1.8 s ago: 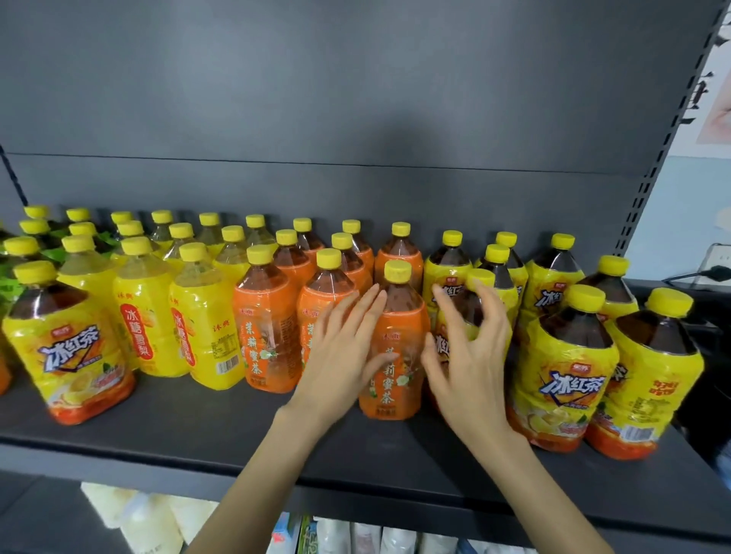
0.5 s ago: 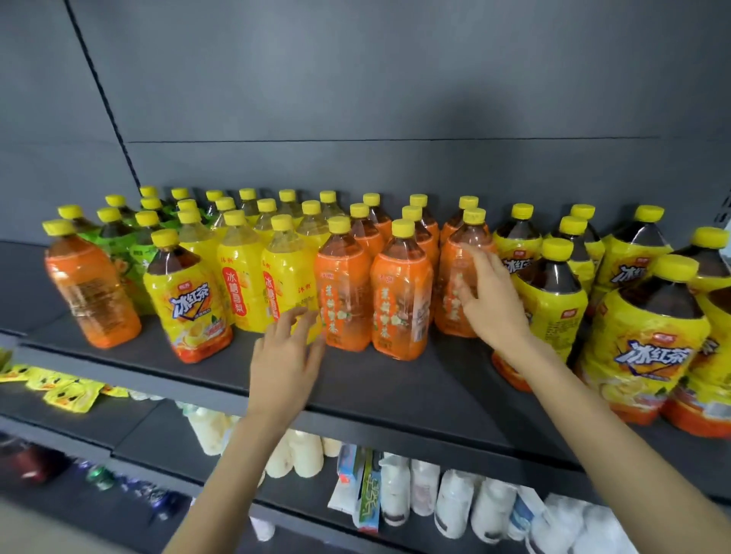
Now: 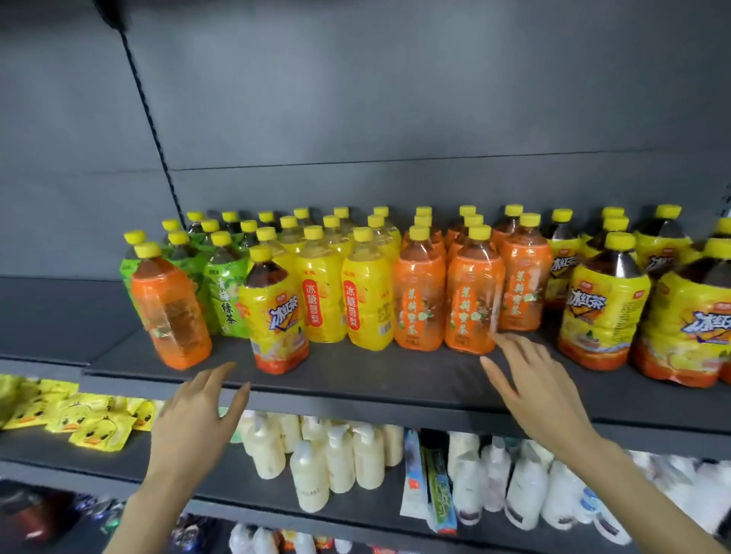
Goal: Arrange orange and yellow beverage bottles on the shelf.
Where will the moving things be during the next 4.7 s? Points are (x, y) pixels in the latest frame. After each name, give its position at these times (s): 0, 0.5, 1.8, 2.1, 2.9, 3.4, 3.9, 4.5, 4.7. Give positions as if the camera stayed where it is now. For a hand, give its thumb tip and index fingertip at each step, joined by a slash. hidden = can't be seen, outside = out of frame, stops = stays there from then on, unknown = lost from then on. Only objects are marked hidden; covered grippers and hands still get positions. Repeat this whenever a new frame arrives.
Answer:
orange jasmine tea bottle: (169, 310) (169, 310) (156, 319) (178, 319) (429, 347) (530, 313) (533, 303) (513, 293) (512, 295)
yellow-label iced black tea bottle: (273, 313) (273, 313) (236, 348) (283, 368) (606, 413) (703, 355) outside outside outside
left hand: (245, 390)/(233, 370) (117, 386)/(108, 365) (139, 330)/(130, 292) (168, 326)/(159, 285) (448, 360)/(402, 302) (564, 326)/(500, 273) (587, 314)/(513, 279) (562, 308)/(517, 288) (634, 288)/(588, 246)
right hand: (484, 360)/(490, 344) (268, 361)/(298, 326) (181, 346)/(245, 299) (234, 362)/(292, 313) (572, 411)/(664, 339) (672, 351)/outside (723, 348)/outside (711, 344)/outside (708, 344)/outside

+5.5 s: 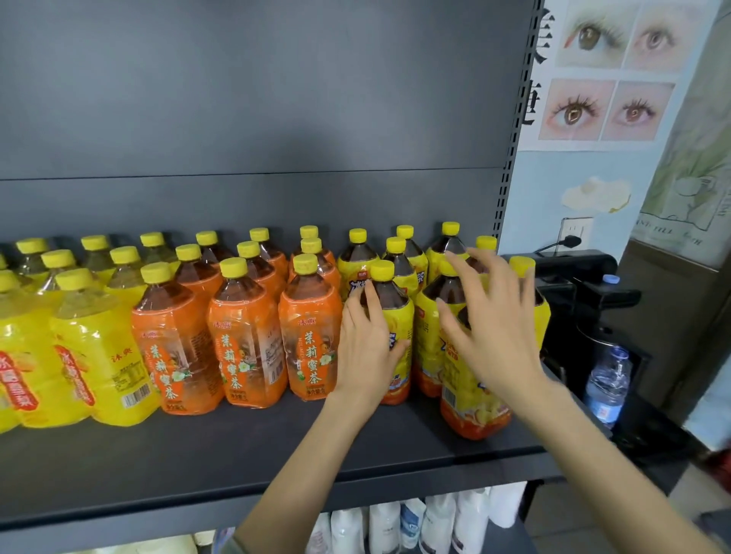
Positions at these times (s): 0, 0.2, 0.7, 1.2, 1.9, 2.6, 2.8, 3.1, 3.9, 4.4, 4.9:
yellow-label iced black tea bottle: (477, 371) (477, 371) (477, 371) (477, 371) (477, 371) (489, 360) (475, 364) (415, 360) (376, 326) (369, 318) (369, 318)
yellow-label iced black tea bottle: (384, 334) (380, 328) (377, 325) (371, 305) (370, 299) (370, 263) stops
yellow-label iced black tea bottle: (400, 272) (400, 272) (406, 282) (417, 292) (417, 287) (426, 266) stops
yellow-label iced black tea bottle: (530, 311) (530, 311) (530, 311) (530, 311) (530, 311) (530, 311) (517, 328) (508, 331) stops
left hand: (406, 339)/(365, 279) (399, 343)/(364, 270) (381, 319)/(383, 247) (374, 301)/(373, 238) (372, 291)/(371, 230) (525, 343)/(472, 269) (512, 348)/(461, 269) (452, 354)/(400, 270) (384, 314)/(372, 249) (463, 327)/(444, 251) (452, 323)/(436, 248)
right hand: (442, 298)/(451, 254) (401, 263)/(397, 232) (393, 261)/(394, 248) (412, 265)/(411, 253) (422, 265)/(417, 257) (496, 248)/(493, 251) (500, 293)/(508, 260) (499, 302)/(516, 271) (502, 301)/(526, 274) (502, 302)/(524, 276) (546, 244)/(523, 248)

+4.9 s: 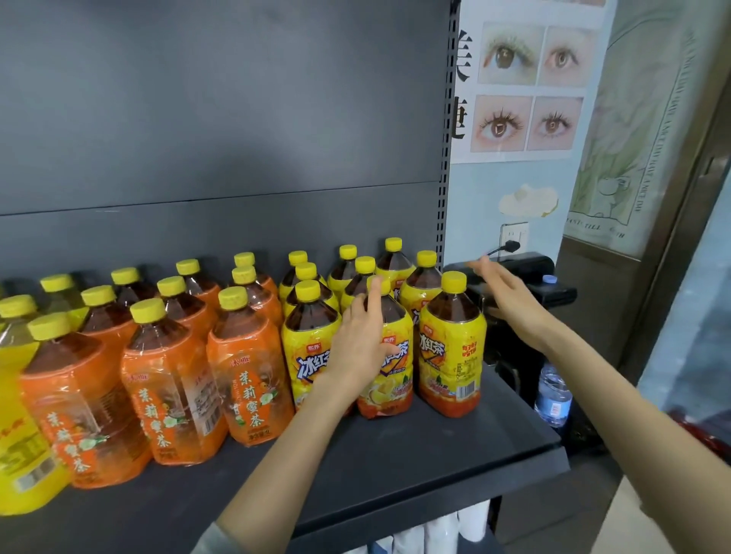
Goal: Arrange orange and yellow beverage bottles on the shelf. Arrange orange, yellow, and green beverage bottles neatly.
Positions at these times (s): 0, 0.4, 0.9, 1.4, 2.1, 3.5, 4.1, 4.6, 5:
yellow-label iced black tea bottle: (451, 346) (451, 346) (451, 346) (451, 346) (438, 328) (432, 328) stops
yellow-label iced black tea bottle: (423, 287) (423, 291) (415, 289) (410, 276) stops
left hand: (398, 344)/(374, 269) (402, 344)/(376, 266) (401, 343)/(380, 268) (403, 343)/(379, 270) (400, 339)/(378, 268) (368, 393)/(301, 341) (368, 363)/(307, 337) (308, 427)/(269, 385) (80, 435)/outside
right hand: (479, 258)/(460, 262) (417, 265)/(427, 252) (413, 266)/(411, 256) (481, 269)/(467, 263) (444, 339)/(444, 280) (422, 342)/(433, 313) (377, 353)/(457, 323) (329, 408)/(372, 355) (226, 354)/(234, 300)

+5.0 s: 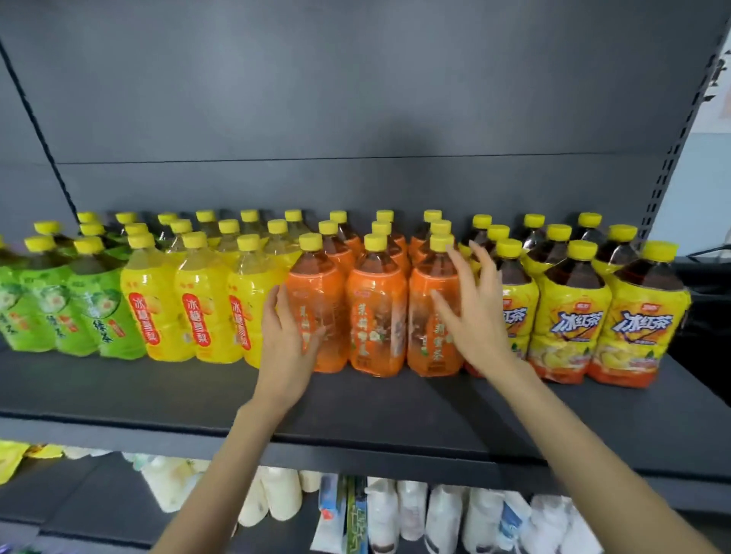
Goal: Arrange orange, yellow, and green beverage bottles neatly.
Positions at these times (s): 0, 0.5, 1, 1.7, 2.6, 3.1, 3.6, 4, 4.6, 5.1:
left hand: (322, 325)/(280, 283) (337, 308)/(303, 254) (346, 324)/(305, 268) (345, 373)/(318, 303) (376, 358)/(326, 307) (239, 341)/(220, 301) (166, 298)/(128, 251) (166, 311)/(122, 270) (189, 344)/(143, 316) (198, 349)/(156, 319)
right hand: (433, 290)/(450, 243) (413, 315)/(432, 247) (388, 310)/(401, 260) (377, 330)/(425, 286) (386, 333)/(444, 297) (277, 318)/(286, 284) (228, 311)/(247, 228) (258, 306)/(262, 228) (227, 333)/(280, 289) (237, 321)/(309, 290)

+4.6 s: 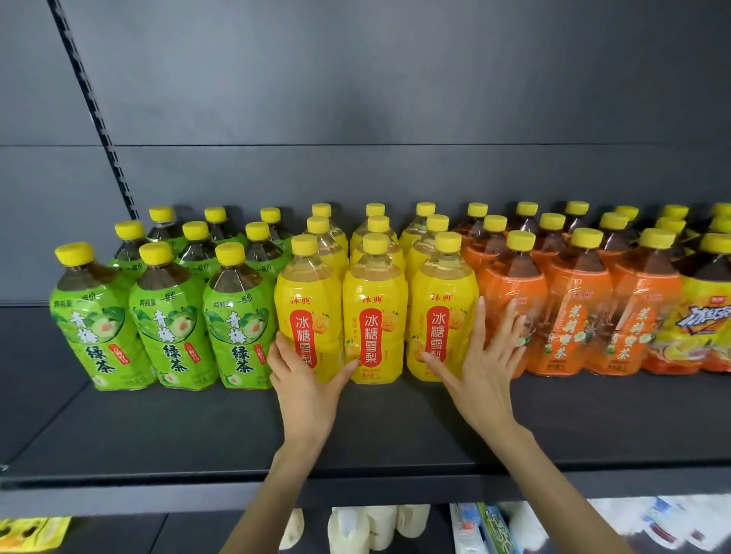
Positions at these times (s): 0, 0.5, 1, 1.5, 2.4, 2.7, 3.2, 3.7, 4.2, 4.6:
left hand: (360, 366)/(284, 335) (378, 371)/(296, 337) (389, 363)/(303, 340) (255, 437)/(235, 407) (42, 337)/(11, 289) (118, 349)/(50, 280) (148, 359)/(73, 282) (92, 243)/(148, 259) (109, 248)/(116, 278) (81, 319)/(47, 308)
right hand: (423, 351)/(482, 296) (428, 336)/(513, 296) (422, 330)/(507, 295) (420, 392)/(441, 361) (206, 337)/(242, 288) (186, 334)/(209, 248) (229, 339)/(242, 271) (218, 327)/(313, 296) (218, 322)/(307, 292) (229, 308)/(312, 281)

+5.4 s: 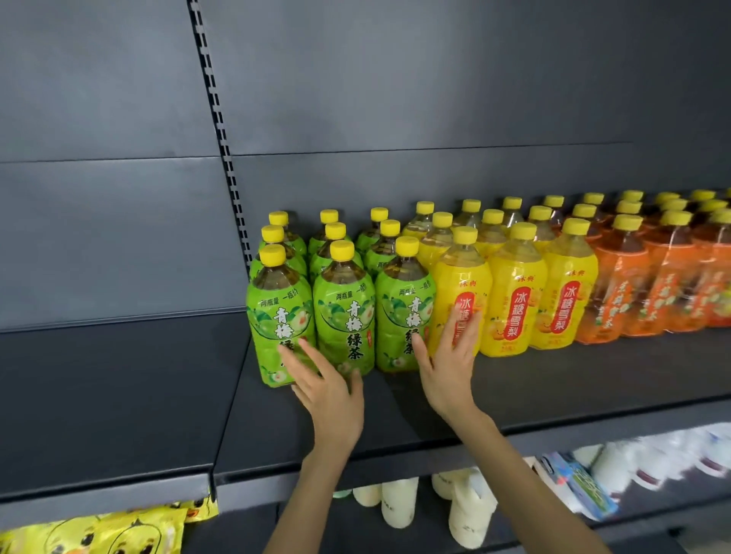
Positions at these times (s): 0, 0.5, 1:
left hand: (360, 370)/(303, 338) (457, 317)/(382, 296) (496, 286)/(413, 300)
right hand: (414, 331)/(457, 302) (567, 300)/(613, 283) (594, 278)/(633, 264)

